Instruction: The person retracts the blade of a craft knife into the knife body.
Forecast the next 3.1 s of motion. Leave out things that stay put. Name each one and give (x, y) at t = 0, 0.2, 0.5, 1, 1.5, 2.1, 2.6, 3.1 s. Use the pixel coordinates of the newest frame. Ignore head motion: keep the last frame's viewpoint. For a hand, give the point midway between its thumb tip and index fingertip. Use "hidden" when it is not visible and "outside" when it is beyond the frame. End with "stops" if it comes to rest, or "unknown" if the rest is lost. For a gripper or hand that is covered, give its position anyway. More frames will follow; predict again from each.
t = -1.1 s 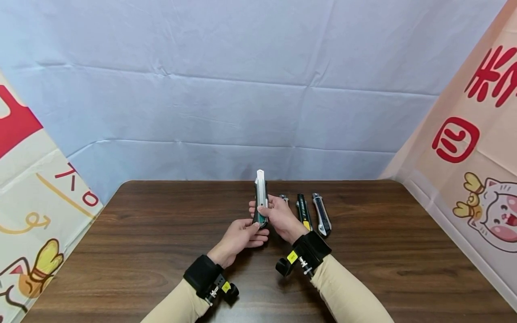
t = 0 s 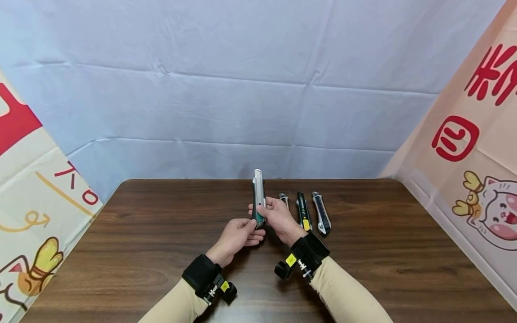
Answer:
green and silver craft knife: (258, 197) (259, 198) (258, 197) (258, 198) (261, 205) (260, 215) stops
left hand: (264, 222) (264, 223) (263, 222) (263, 223) (263, 226) (255, 223) (253, 222) (252, 219)
right hand: (262, 203) (262, 204) (261, 204) (263, 203) (266, 209) (264, 221) (263, 220) (267, 221)

